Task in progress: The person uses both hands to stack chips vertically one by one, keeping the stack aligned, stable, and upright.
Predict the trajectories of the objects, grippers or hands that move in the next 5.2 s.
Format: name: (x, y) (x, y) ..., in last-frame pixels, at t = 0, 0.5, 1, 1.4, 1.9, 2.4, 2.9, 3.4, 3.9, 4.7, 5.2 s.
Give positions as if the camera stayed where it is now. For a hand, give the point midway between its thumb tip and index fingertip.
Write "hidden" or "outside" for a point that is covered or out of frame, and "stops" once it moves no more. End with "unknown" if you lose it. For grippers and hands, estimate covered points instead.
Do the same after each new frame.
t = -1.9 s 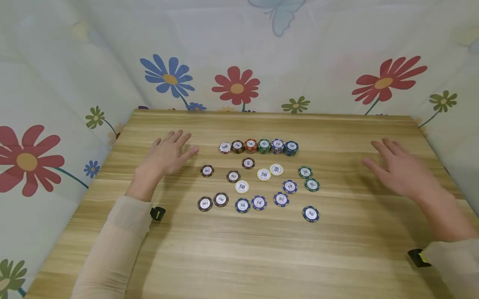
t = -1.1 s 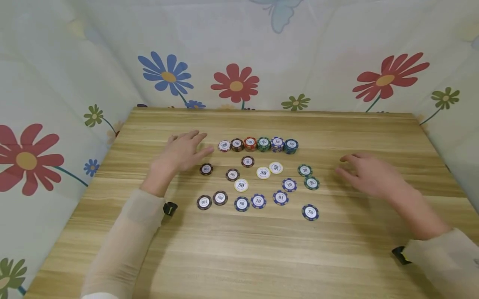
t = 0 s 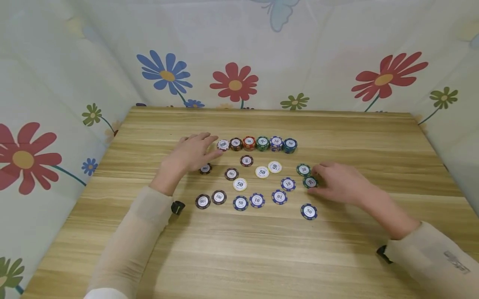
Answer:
green poker chip: (310, 182) (310, 182) (310, 182) (311, 182) (311, 182) (310, 182) (311, 179) (310, 169) (293, 151) (274, 140) (268, 139)
left hand: (224, 144) (237, 143) (256, 140) unknown
right hand: (312, 183) (310, 183) (309, 183) (308, 182) (309, 181) (312, 182) (313, 182) (310, 172) (294, 153) (277, 142) (270, 142)

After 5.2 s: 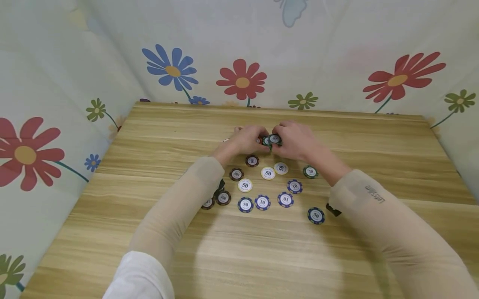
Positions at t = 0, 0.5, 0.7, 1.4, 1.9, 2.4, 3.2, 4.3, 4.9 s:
green poker chip: (310, 172) (310, 172) (310, 172) (310, 172) (310, 172) (310, 172) (310, 172) (310, 171) (307, 162)
right hand: (277, 142) (272, 143) (272, 144) (271, 143) (275, 142) (292, 149) (307, 167) (312, 172) (307, 164)

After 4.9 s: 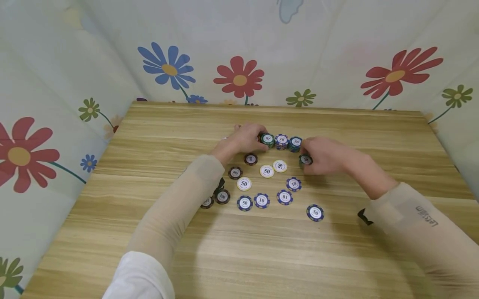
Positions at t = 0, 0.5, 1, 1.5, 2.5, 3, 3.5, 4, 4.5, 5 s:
green poker chip: (305, 159) (289, 147) (279, 140) (273, 138) (268, 138) stops
left hand: (271, 143) (271, 143) (271, 143) (271, 142) (270, 141) (270, 141) (270, 142) (270, 140) (257, 138) (247, 140)
right hand: (306, 162) (291, 149) (282, 143) (276, 142) (270, 142) (270, 142) (270, 140) (275, 138) (278, 140) (277, 144)

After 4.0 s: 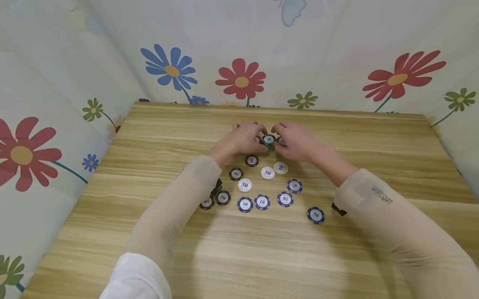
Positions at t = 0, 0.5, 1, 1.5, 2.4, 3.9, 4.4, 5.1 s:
dark brown poker chip: hidden (209, 167) (209, 167) (209, 167) (209, 167) (213, 166) (213, 165) (224, 146)
left hand: (271, 142) (258, 139) (249, 141) (245, 142) (246, 144) (217, 169) (215, 168) (229, 148)
right hand: (276, 139) (279, 142) (278, 146) (272, 153) (253, 165) (260, 146) (252, 145) (248, 146)

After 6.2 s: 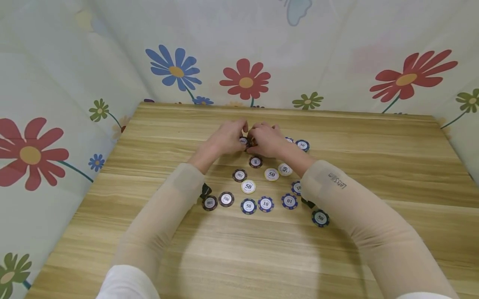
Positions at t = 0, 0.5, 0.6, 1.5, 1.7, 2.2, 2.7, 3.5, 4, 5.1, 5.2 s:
dark brown poker chip: (256, 162) (256, 162) (256, 162) (256, 162) (256, 162) (257, 162) (257, 162) (242, 143) (242, 140) stops
left hand: (248, 139) (250, 139) (251, 139) (252, 162) (255, 164) (258, 164) (258, 166) (244, 149) (243, 145) (247, 145) (248, 145)
right hand: (251, 146) (251, 146) (251, 146) (255, 141) (262, 136) (265, 134) (265, 135) (254, 144) stops

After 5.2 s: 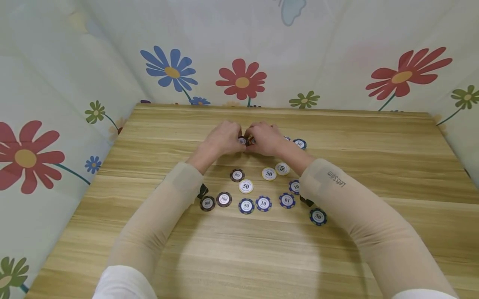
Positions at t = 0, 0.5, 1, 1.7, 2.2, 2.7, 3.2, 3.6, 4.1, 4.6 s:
dark brown poker chip: (237, 175) (237, 175) (237, 175) (237, 175) (239, 174) (238, 173) (233, 150) (235, 140) (241, 139) (242, 140)
left hand: (245, 145) (246, 144) (240, 146) (244, 175) (242, 175) (240, 175) (238, 152) (240, 142) (245, 142) (247, 143)

